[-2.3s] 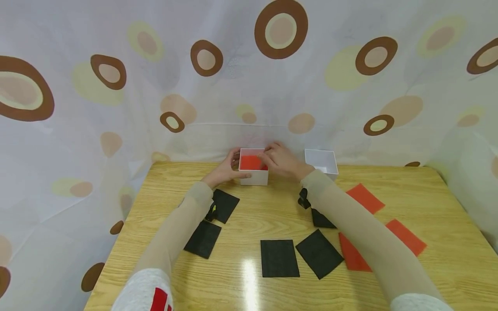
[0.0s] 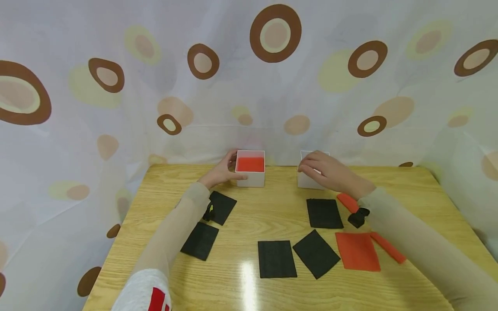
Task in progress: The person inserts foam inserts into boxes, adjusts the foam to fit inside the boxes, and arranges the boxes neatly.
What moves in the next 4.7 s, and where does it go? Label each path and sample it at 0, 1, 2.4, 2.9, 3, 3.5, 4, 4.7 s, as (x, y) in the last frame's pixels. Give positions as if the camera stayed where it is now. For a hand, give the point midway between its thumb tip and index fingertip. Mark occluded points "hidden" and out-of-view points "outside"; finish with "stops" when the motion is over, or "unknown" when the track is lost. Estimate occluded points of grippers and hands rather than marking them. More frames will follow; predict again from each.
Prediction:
red foam square: (358, 251) (358, 251) (353, 249) (353, 246) (353, 245) (354, 238) (344, 225) (306, 193)
right hand: (303, 171) (349, 226) (358, 246) (358, 243) (357, 243) (357, 236) (350, 224) (316, 193)

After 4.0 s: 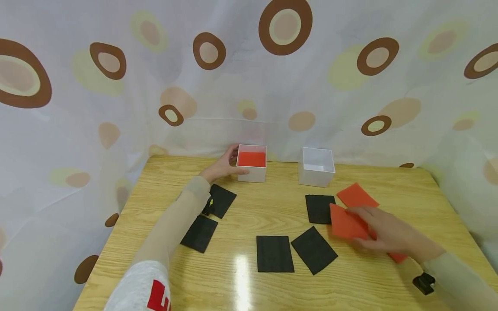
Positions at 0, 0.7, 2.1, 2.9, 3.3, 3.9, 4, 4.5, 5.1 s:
red foam square: (349, 224) (313, 190) (253, 155) (251, 155) (252, 155) (251, 156) (250, 157) (247, 157) (245, 161)
right hand: (350, 223) (318, 190) (262, 154) (260, 159) (261, 162) (260, 167) (259, 167) (249, 166) (245, 164)

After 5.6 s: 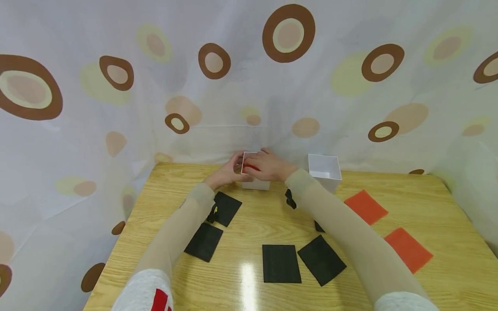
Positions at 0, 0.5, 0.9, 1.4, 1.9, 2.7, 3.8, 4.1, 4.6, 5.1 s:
red foam square: (409, 250) (409, 250) (409, 250) (409, 250) (409, 250) (409, 250) (409, 250) (402, 249) (402, 250) (399, 245)
right hand: (252, 168) (272, 163) (271, 162) (266, 158) (278, 159) (329, 182) (396, 233) (404, 240) (408, 246) (410, 248)

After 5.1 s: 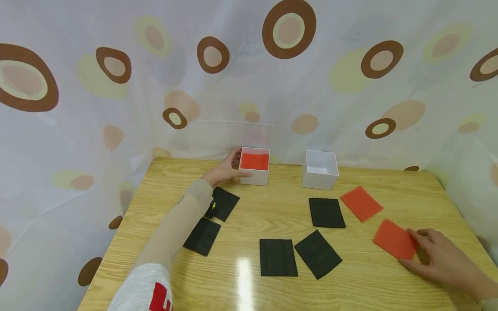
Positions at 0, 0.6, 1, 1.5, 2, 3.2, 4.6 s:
red foam square: (395, 240) (393, 237) (382, 224) (355, 199) (324, 175) (257, 155) (250, 159)
right hand: (403, 242) (401, 240) (393, 229) (367, 201) (336, 178) (268, 156) (253, 169)

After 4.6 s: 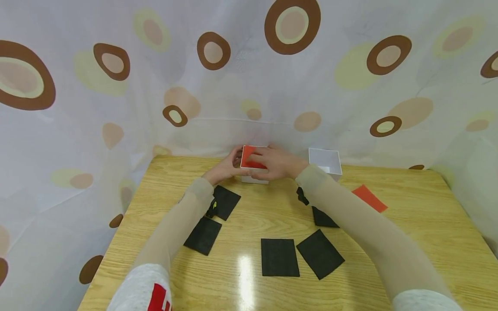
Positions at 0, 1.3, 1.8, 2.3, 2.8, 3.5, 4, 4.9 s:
right hand: (255, 168) (250, 168) (273, 164) (275, 165) (273, 157) (293, 155) (327, 167) (365, 201)

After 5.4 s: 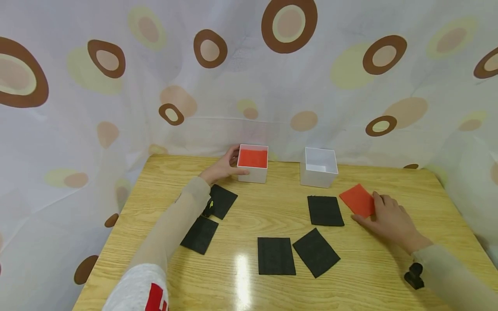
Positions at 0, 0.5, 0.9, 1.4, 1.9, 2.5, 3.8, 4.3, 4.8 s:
red foam square: (359, 200) (360, 204) (358, 204) (360, 198) (350, 188) (322, 173) (252, 153) (247, 152) (248, 154)
right hand: (364, 204) (366, 206) (364, 206) (369, 201) (363, 192) (337, 173) (267, 153) (262, 156) (261, 160)

